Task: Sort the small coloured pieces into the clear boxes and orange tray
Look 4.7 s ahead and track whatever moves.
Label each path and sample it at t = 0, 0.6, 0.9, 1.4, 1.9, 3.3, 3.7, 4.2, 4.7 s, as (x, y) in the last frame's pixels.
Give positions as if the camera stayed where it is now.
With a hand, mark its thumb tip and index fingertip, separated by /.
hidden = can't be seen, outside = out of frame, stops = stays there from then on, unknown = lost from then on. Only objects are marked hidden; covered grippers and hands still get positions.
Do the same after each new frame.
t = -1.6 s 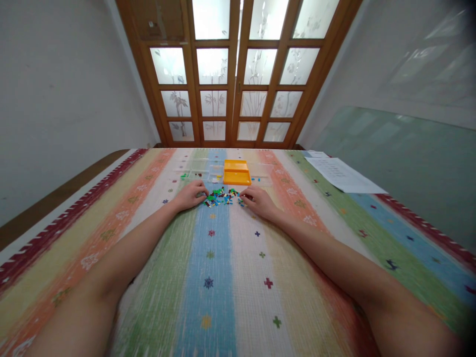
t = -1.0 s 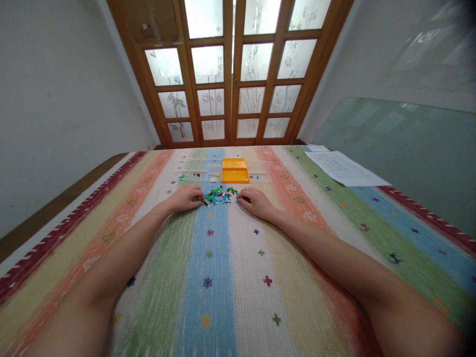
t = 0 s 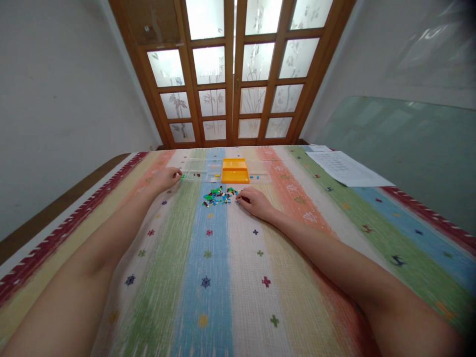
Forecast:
small green piece: hidden (205, 205) (204, 204) (185, 180) (180, 175) hidden hidden hidden hidden
small dark red piece: hidden hidden hidden hidden hidden (208, 196) (198, 171) (197, 173) hidden
left hand: (181, 176)/(181, 176) (202, 206)/(204, 204) (204, 205)/(205, 204) (185, 181)/(185, 180) (180, 174)/(179, 174) (205, 200)/(208, 199) (195, 173)/(196, 171) (195, 174)/(195, 173) (194, 175)/(194, 174)
right hand: (239, 200)/(237, 201) (239, 200)/(236, 201) (239, 200)/(237, 201) (239, 200)/(236, 201) (239, 200)/(236, 201) (239, 200)/(237, 202) (239, 200)/(236, 202) (237, 202)/(236, 204) (214, 205)/(212, 205)

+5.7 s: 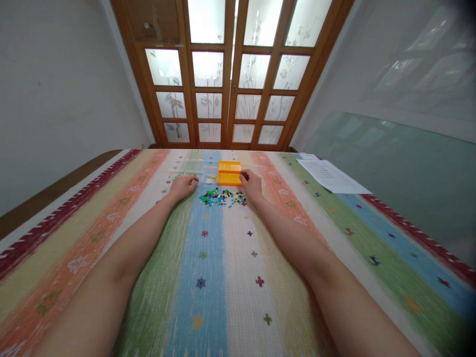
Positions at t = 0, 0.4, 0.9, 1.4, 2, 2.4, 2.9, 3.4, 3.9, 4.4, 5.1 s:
small blue piece: hidden hidden hidden (206, 203) (243, 173) (243, 173) hidden hidden hidden hidden hidden
right hand: (241, 175)/(239, 173) (234, 180)/(229, 179) (205, 211)/(200, 204) (207, 206)/(206, 207) (244, 176)/(242, 176) (244, 176)/(241, 175) (242, 178)/(237, 177) (239, 198)/(237, 198) (241, 186)/(239, 187) (242, 179)/(239, 177) (236, 189)/(234, 191)

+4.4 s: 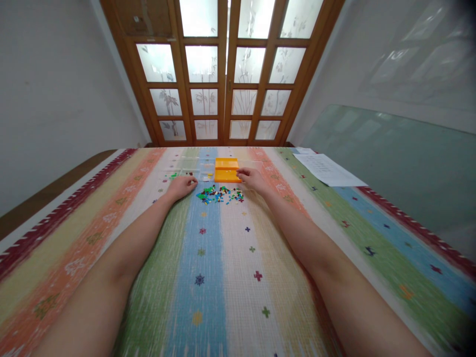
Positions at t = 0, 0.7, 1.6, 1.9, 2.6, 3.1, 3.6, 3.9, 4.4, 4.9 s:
small white piece: hidden hidden hidden (229, 187) (228, 187) (237, 174) hidden hidden hidden hidden
left hand: (196, 184)/(197, 184) (196, 185)/(197, 184) (197, 185)/(197, 185) (197, 185)/(197, 185) (197, 185)/(197, 184) (199, 183)/(199, 183) (205, 185)/(205, 185) (207, 186)/(207, 186) (213, 188)/(212, 188) (216, 197)/(216, 197)
right hand: (239, 175)/(236, 173) (233, 186)/(231, 188) (232, 191)/(229, 191) (232, 190)/(230, 191) (231, 189)/(229, 190) (238, 177)/(236, 176) (234, 181)/(231, 181) (234, 188)/(231, 189) (226, 192)/(226, 193) (227, 189)/(224, 190)

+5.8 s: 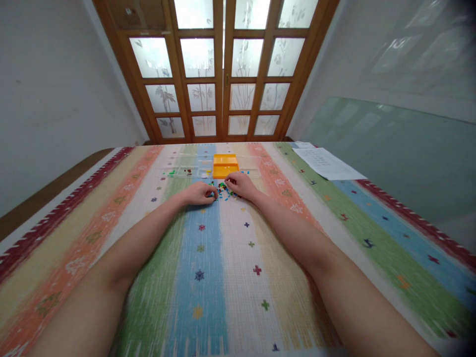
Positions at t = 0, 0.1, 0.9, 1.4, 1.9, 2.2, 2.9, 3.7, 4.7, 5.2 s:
small dark red piece: (216, 198) (217, 199) (190, 172) hidden hidden hidden hidden hidden hidden hidden
small dark red piece: hidden hidden hidden hidden hidden hidden (215, 196) (187, 169) hidden hidden
left hand: (214, 200)/(217, 200) (216, 201)/(218, 199) (190, 173)/(190, 173) (164, 169)/(163, 169) (190, 175)/(190, 175) (209, 194)/(212, 194) (212, 198)/(215, 199) (186, 171)/(185, 171) (208, 188)/(209, 188) (213, 199)/(216, 199)

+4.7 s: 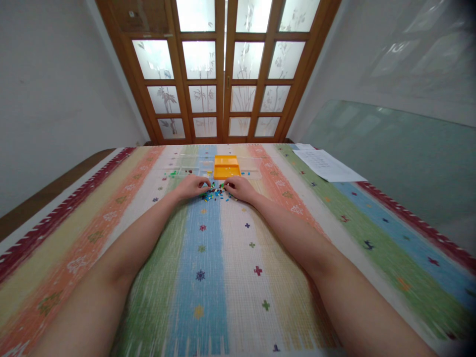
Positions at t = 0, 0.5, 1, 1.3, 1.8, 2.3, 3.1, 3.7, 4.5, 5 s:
small red piece: hidden (216, 197) (201, 175) (186, 170) hidden hidden hidden hidden hidden hidden
left hand: (209, 189)/(210, 189) (214, 200)/(216, 200) (201, 178)/(201, 177) (186, 171)/(185, 171) (182, 172)/(180, 172) (177, 173)/(175, 175) (178, 175)/(176, 177) (200, 182)/(200, 182) (212, 193)/(210, 195) (211, 189)/(211, 190)
right hand: (226, 187)/(224, 188) (226, 187)/(224, 188) (226, 188)/(224, 189) (226, 187)/(224, 189) (226, 188)/(224, 190) (242, 175)/(240, 174) (242, 176)/(240, 177) (242, 175)/(240, 173) (238, 175)/(236, 176) (233, 178)/(232, 179)

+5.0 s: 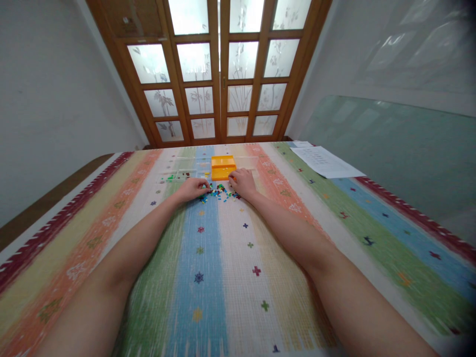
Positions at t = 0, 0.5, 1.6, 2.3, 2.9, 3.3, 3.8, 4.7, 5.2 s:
small yellow piece: (210, 187) (200, 170) hidden hidden hidden hidden hidden hidden hidden
small yellow piece: hidden hidden hidden hidden (203, 189) (202, 176) (201, 173) hidden hidden
left hand: (209, 191)/(208, 191) (199, 171)/(199, 171) (198, 194)/(200, 195) (200, 192)/(203, 194) (199, 193)/(202, 194) (201, 178)/(203, 177) (199, 175)/(200, 174) (203, 189)/(205, 190) (206, 190)/(206, 191)

